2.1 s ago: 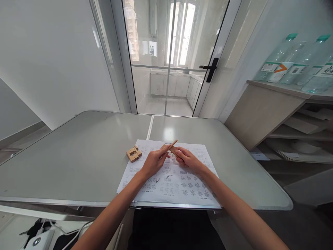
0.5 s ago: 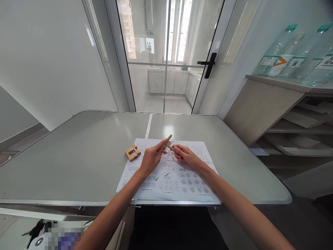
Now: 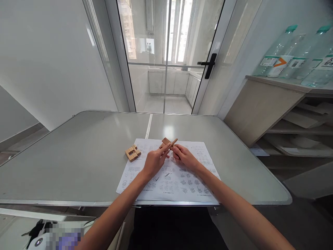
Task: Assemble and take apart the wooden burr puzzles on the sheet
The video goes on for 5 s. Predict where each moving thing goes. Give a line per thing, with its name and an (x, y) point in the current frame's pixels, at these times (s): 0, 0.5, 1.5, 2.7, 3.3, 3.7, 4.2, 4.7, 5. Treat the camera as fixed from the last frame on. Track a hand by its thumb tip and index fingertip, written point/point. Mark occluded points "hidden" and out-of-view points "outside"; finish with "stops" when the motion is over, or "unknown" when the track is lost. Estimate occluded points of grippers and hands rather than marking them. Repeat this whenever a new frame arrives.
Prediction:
reddish-brown flat-slat wooden burr puzzle: (169, 145) (168, 144) (168, 144) (157, 150) (158, 158) (161, 161) (162, 161) (161, 163) (162, 164)
left hand: (168, 152)/(171, 142) (167, 149)/(168, 140) (166, 149)/(168, 141) (153, 156)/(151, 147) (152, 163)/(151, 155) (154, 164)/(154, 156) (155, 167)/(158, 157) (155, 168)/(161, 158) (156, 167)/(160, 159)
right hand: (173, 146)/(174, 152) (173, 147)/(173, 152) (171, 150)/(171, 153) (163, 167)/(156, 154) (164, 166)/(162, 151) (165, 162)/(166, 150) (171, 148)/(162, 151) (170, 153)/(162, 156) (166, 160)/(161, 160)

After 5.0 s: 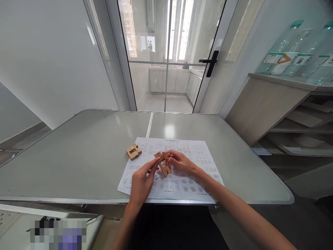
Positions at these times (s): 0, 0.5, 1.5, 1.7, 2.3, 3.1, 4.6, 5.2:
reddish-brown flat-slat wooden burr puzzle: (163, 162) (162, 161) (160, 165) (159, 165) (159, 162) (194, 135) (197, 135) (197, 135)
left hand: (157, 166)/(161, 158) (162, 167)/(159, 156) (169, 176)/(159, 156) (167, 173)/(158, 157) (164, 169)/(160, 159) (162, 168)/(161, 161) (163, 169)/(163, 164) (153, 161)/(153, 155)
right hand: (167, 159)/(161, 159) (165, 161)/(160, 157) (164, 168)/(160, 164) (164, 170)/(159, 164) (167, 166)/(165, 163) (195, 136)/(197, 137) (173, 151)/(170, 152) (173, 154)/(169, 154)

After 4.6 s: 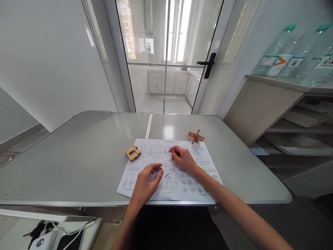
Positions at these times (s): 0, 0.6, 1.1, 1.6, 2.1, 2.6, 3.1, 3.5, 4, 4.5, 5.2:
pale chunky wooden burr puzzle: (133, 153) (133, 153) (135, 151) (140, 155) (163, 164) (161, 164) (163, 161) (163, 159) (164, 159) (163, 159) (160, 159)
left hand: (163, 170)/(163, 166) (153, 163)/(152, 156) (141, 154)/(133, 143) (146, 158)/(140, 146) (167, 171)/(164, 153) (159, 171)/(154, 165) (151, 163)/(152, 167) (147, 160)/(149, 167) (149, 161)/(150, 165) (151, 162)/(151, 158) (152, 163)/(152, 161)
right hand: (172, 152)/(170, 153) (172, 155)/(168, 156) (172, 155)/(169, 156) (173, 155)/(168, 156) (169, 156)/(167, 156) (166, 173)/(163, 155) (166, 165)/(166, 152) (167, 163)/(167, 150) (167, 157)/(166, 152) (169, 151)/(166, 154) (166, 161)/(164, 160)

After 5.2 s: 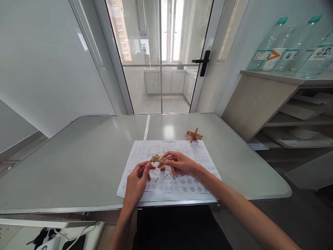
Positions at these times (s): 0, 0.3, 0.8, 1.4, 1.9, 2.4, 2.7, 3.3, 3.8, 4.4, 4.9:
pale chunky wooden burr puzzle: (158, 160) (158, 163) (157, 165) (159, 167) (159, 168) (158, 169) (158, 170) (159, 171) (159, 172) (160, 172) (151, 165)
left hand: (150, 164)/(151, 163) (159, 171)/(156, 167) (160, 173)/(158, 168) (160, 175)/(158, 175) (162, 175)/(158, 157) (160, 172)/(161, 163) (160, 173)/(161, 165) (167, 184)/(160, 162) (167, 183)/(161, 166) (167, 185)/(161, 166) (158, 171)/(149, 160)
right hand: (164, 162)/(163, 161) (164, 164)/(162, 161) (163, 167)/(163, 164) (163, 164)/(165, 170) (163, 163)/(166, 171) (162, 169)/(165, 172) (162, 169)/(166, 175) (163, 164)/(167, 174) (162, 165)/(167, 175) (162, 165)/(168, 176) (164, 157)/(168, 159)

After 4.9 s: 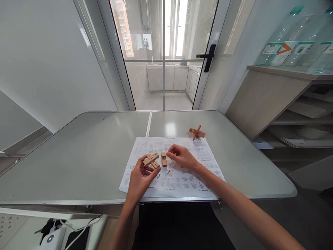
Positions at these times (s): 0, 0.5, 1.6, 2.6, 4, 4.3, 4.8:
pale chunky wooden burr puzzle: (152, 161) (153, 161) (161, 166) (159, 166) (166, 148) (180, 137) (187, 137)
left hand: (160, 167)/(150, 156) (161, 168)/(151, 155) (166, 175)/(160, 157) (165, 175)/(159, 157) (163, 171)/(158, 155) (163, 169)/(159, 157) (162, 169)/(160, 160)
right hand: (166, 153)/(169, 156) (164, 170)/(161, 154) (167, 168)/(162, 161) (164, 162)/(163, 162) (170, 145)/(171, 158) (182, 138)/(182, 143) (187, 135)/(187, 140)

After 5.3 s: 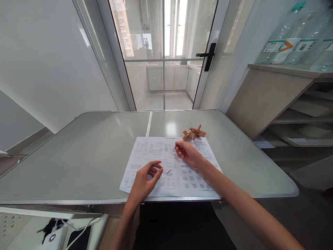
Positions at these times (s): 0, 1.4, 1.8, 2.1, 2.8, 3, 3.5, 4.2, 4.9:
right hand: (175, 142)/(178, 148) (175, 142)/(179, 147) (175, 142)/(179, 147) (175, 142)/(178, 147) (188, 132)/(188, 140) (197, 129)/(193, 135) (203, 127)/(192, 128) (198, 127)/(194, 130) (200, 127)/(197, 131)

